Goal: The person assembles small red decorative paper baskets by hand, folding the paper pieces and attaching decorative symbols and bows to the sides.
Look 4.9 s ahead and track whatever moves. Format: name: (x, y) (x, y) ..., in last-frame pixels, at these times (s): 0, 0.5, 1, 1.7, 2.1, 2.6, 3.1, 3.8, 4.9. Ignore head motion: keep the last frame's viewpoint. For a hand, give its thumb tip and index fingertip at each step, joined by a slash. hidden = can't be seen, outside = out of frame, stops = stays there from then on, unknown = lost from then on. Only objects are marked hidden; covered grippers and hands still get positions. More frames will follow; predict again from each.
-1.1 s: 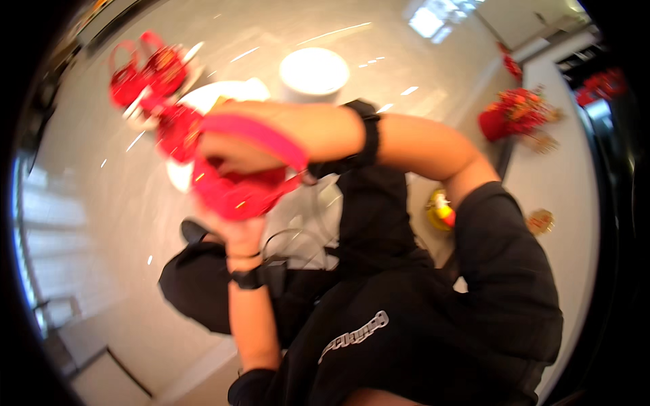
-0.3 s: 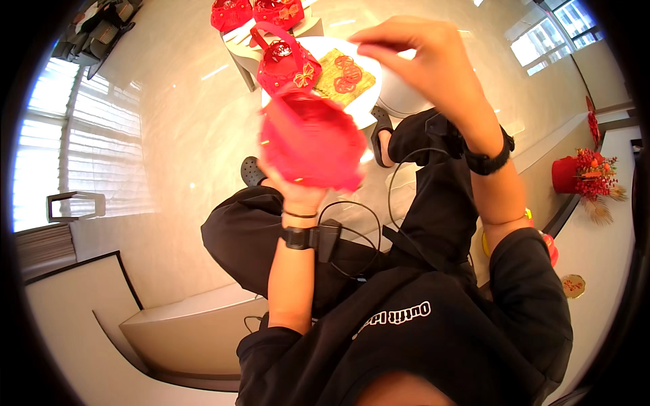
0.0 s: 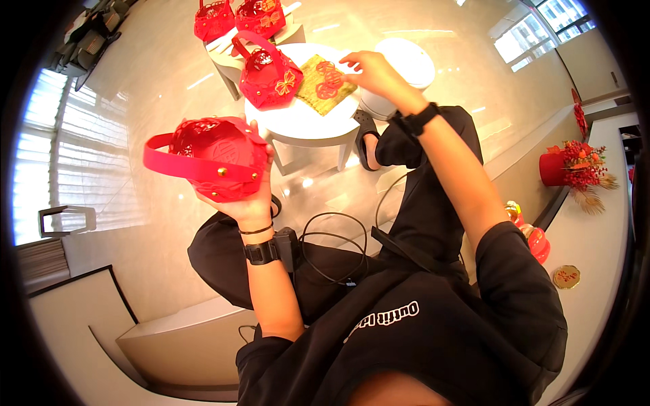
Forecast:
red paper basket with gold studs: (218, 157) (224, 159) (223, 173) (202, 135) (205, 135) (233, 115) (389, 35) (425, 42) (425, 42)
red paper basket with gold bow: (269, 78) (269, 78) (269, 78) (269, 78) (269, 78) (269, 78) (269, 78) (267, 81) (385, 61)
round red paper-cut symbol: (331, 77) (334, 73) (323, 90) (236, 43) hidden hidden hidden hidden hidden
left hand: (186, 184)/(216, 125) (192, 172)/(226, 121) (198, 170)/(223, 130) (191, 150)/(208, 116) (196, 159)/(217, 122) (208, 147)/(233, 107) (214, 143)/(242, 112) (217, 141)/(239, 116) (222, 136)/(250, 112)
right hand: (344, 76)/(342, 62) (343, 72)/(348, 69) (328, 98)/(332, 82) (278, 59)/(264, 52) (292, 30)/(282, 21) (331, 142)/(290, 99) (407, 57)/(410, 51) (291, 93)/(283, 60) (397, 68)/(400, 66)

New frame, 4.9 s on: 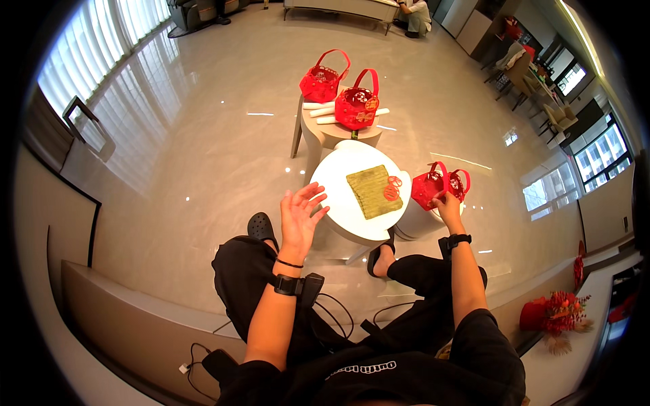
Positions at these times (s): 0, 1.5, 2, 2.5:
left hand: (290, 190)/(319, 184) (289, 189)/(313, 183) (288, 190)/(313, 183) (200, 181)/(253, 127)
right hand: (436, 199)/(439, 198) (436, 193)/(440, 190) (441, 190)/(448, 186) (453, 184)/(466, 176)

